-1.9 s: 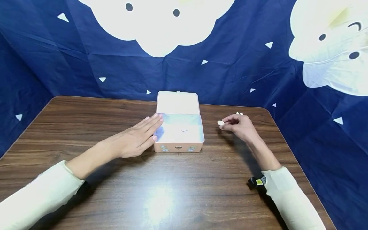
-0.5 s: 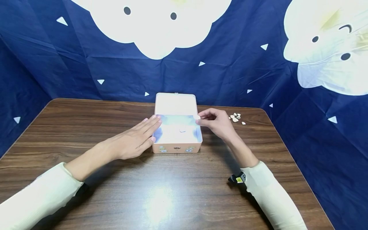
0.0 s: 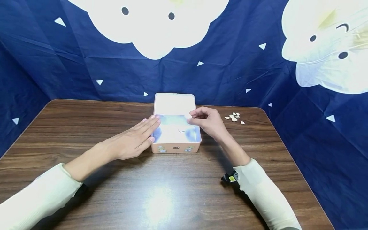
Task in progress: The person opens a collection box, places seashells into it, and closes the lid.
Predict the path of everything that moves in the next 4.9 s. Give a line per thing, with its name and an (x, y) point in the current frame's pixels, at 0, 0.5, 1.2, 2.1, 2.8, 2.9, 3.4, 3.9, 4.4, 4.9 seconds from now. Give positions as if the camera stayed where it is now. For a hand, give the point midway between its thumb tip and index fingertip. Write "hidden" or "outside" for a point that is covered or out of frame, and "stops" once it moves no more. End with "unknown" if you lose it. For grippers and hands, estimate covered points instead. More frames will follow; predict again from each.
white oval seashell: (188, 116) (183, 117) (187, 129) stops
right hand: (184, 118) (178, 119) (175, 119) (186, 119) (204, 118) (207, 118) (222, 120) (236, 119) (238, 122) (238, 123)

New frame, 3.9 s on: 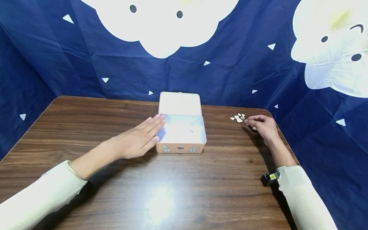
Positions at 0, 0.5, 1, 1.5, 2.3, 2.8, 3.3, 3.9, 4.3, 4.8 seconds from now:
tiny white seashell: (247, 124) (248, 124) (248, 124) (248, 124) (247, 123) (240, 122) (232, 120) (223, 118) (217, 116) (207, 116)
right hand: (242, 120) (243, 123) (244, 124) (244, 125) (243, 124) (235, 121) (226, 121) (217, 118) (210, 117) (200, 117)

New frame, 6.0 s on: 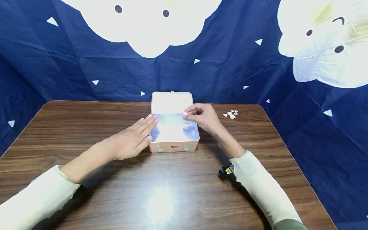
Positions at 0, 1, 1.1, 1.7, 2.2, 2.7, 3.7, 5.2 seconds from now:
right hand: (179, 115) (176, 116) (176, 116) (180, 114) (187, 112) (195, 113) (216, 117) (228, 119)

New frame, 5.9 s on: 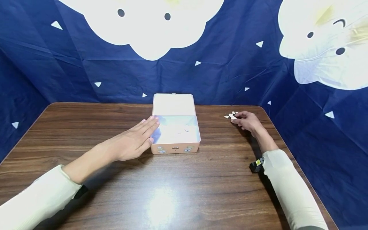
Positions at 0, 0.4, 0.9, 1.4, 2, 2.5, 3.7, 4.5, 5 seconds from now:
white triangular seashell: (233, 118) (233, 118) (234, 118) (233, 118) (226, 116) (219, 116) (204, 114) (190, 113) hidden
right hand: (229, 118) (229, 119) (230, 119) (229, 119) (222, 119) (214, 117) (200, 115) (185, 115) (180, 117)

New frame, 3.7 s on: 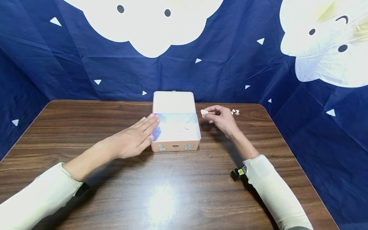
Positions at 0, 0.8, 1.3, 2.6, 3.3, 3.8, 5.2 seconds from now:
white triangular seashell: (204, 112) (190, 111) hidden hidden hidden hidden hidden
right hand: (200, 114) (185, 113) (180, 115) (198, 114) (221, 114) (226, 115) (223, 116)

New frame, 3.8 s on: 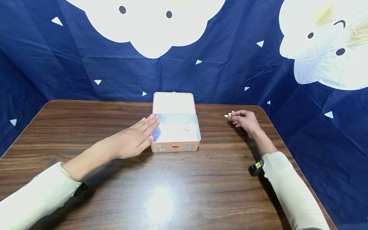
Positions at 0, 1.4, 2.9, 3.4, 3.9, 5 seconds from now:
small white pointed seashell: (226, 116) (225, 116) (216, 116) (204, 117) (195, 118) (182, 120)
right hand: (225, 117) (222, 117) (212, 118) (200, 119) (191, 118) (177, 120)

